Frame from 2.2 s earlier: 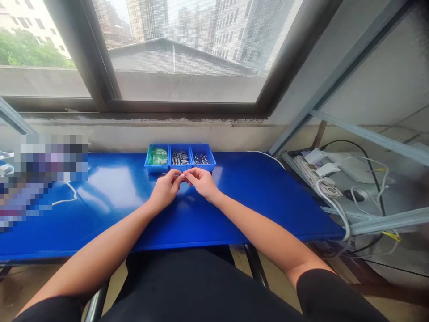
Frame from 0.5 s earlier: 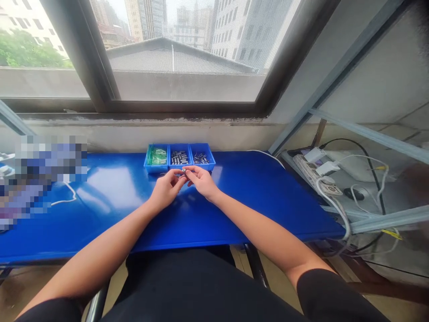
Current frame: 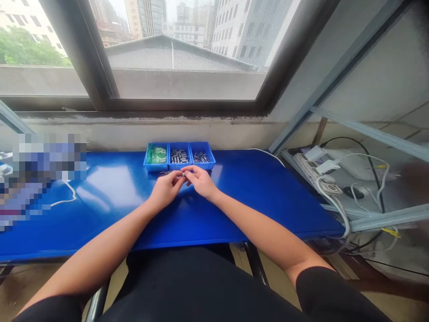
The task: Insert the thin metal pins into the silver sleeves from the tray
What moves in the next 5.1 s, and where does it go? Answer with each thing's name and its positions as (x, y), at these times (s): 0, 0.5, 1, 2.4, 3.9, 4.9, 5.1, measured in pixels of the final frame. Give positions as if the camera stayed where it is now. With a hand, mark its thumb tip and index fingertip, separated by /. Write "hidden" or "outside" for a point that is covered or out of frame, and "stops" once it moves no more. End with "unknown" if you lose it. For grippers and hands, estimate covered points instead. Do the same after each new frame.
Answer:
right hand: (184, 173)/(181, 171) (184, 174)/(182, 173) (184, 171)/(184, 173) (183, 173)/(182, 174) (185, 182)/(179, 178) (183, 177)/(180, 173) (184, 175)/(181, 172)

